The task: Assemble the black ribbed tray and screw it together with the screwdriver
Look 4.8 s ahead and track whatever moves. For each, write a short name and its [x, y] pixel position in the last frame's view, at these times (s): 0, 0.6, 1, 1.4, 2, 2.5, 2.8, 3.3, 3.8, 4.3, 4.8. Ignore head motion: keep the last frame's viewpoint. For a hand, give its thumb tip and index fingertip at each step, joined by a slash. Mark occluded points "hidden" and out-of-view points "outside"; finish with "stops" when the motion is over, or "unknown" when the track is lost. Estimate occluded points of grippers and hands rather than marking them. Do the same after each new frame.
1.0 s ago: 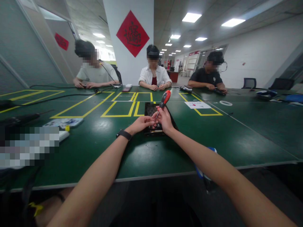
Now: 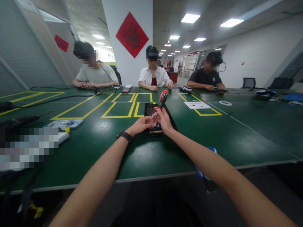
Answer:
red and black screwdriver: [161, 105] [162, 105] [162, 105] [163, 105] [163, 105] [163, 105] [163, 105] [163, 105] [175, 107] stops
right hand: [158, 109]/[155, 109] [159, 109]/[156, 109] [160, 108]/[156, 109] [160, 108]/[158, 108] [160, 109]/[158, 109] [159, 109]/[157, 109] [160, 109]/[158, 108] [160, 109]/[157, 109] [171, 109]/[171, 109] [172, 108]/[171, 109] [170, 109]/[169, 109]

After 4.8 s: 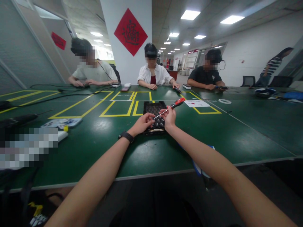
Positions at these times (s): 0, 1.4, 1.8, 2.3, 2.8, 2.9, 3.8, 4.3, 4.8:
left hand: [155, 122]/[155, 117] [155, 122]/[156, 117] [154, 122]/[156, 117] [154, 122]/[156, 118] [154, 122]/[156, 118] [154, 122]/[156, 118] [155, 121]/[157, 122] [157, 121]/[158, 125] [157, 121]/[159, 126]

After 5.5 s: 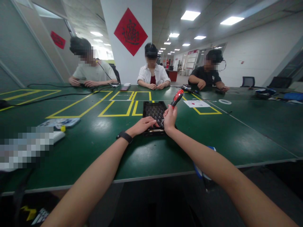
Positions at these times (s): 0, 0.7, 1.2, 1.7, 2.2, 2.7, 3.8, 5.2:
red and black screwdriver: [174, 103] [173, 103] [174, 102] [175, 101] [171, 100] [171, 100] [170, 101] [168, 100]
left hand: [156, 121]/[159, 126] [157, 122]/[159, 127] [157, 122]/[159, 127] [164, 121]/[162, 121] [163, 121]/[163, 122] stops

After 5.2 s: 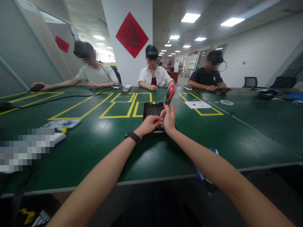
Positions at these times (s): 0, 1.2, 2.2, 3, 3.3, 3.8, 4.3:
left hand: [163, 124]/[162, 125] [163, 124]/[162, 126] [164, 125]/[161, 125] [163, 125]/[160, 126] [162, 124]/[161, 125] [162, 124]/[161, 126] [155, 118]/[157, 116]

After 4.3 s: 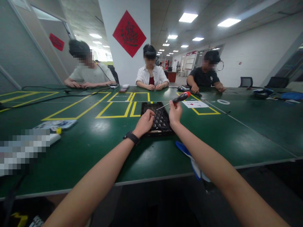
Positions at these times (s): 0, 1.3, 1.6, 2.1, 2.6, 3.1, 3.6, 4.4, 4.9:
red and black screwdriver: hidden [176, 105] [176, 105] [175, 102] [169, 101] [168, 101] [169, 102] [163, 101] [168, 102]
left hand: [153, 117]/[154, 115] [159, 122]/[157, 118] [158, 120]/[158, 118] [156, 120]/[156, 117] [155, 119]/[156, 116] [155, 119]/[156, 116] [155, 119]/[156, 116] [154, 118]/[156, 117] [156, 113]/[158, 124]

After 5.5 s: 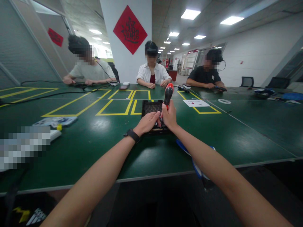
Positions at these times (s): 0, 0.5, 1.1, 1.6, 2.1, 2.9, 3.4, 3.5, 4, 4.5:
red and black screwdriver: [167, 101] [166, 101] [167, 100] [166, 101] [166, 101] [169, 100] [176, 99] [178, 100] [178, 103] [174, 100]
left hand: [160, 112]/[161, 125] [161, 113]/[161, 125] [161, 113]/[160, 125] [161, 113]/[161, 125] [162, 114]/[161, 126] [163, 115]/[161, 127] [163, 116]/[161, 125] [163, 116]/[160, 124] [158, 117]/[155, 123] [157, 116]/[153, 120]
right hand: [164, 104]/[164, 105] [163, 105]/[163, 105] [163, 105]/[163, 105] [163, 106]/[163, 105] [163, 106]/[163, 105] [166, 104]/[166, 104] [171, 101]/[173, 100] [174, 100]/[175, 100] [174, 102]/[175, 103] [171, 100]/[172, 101]

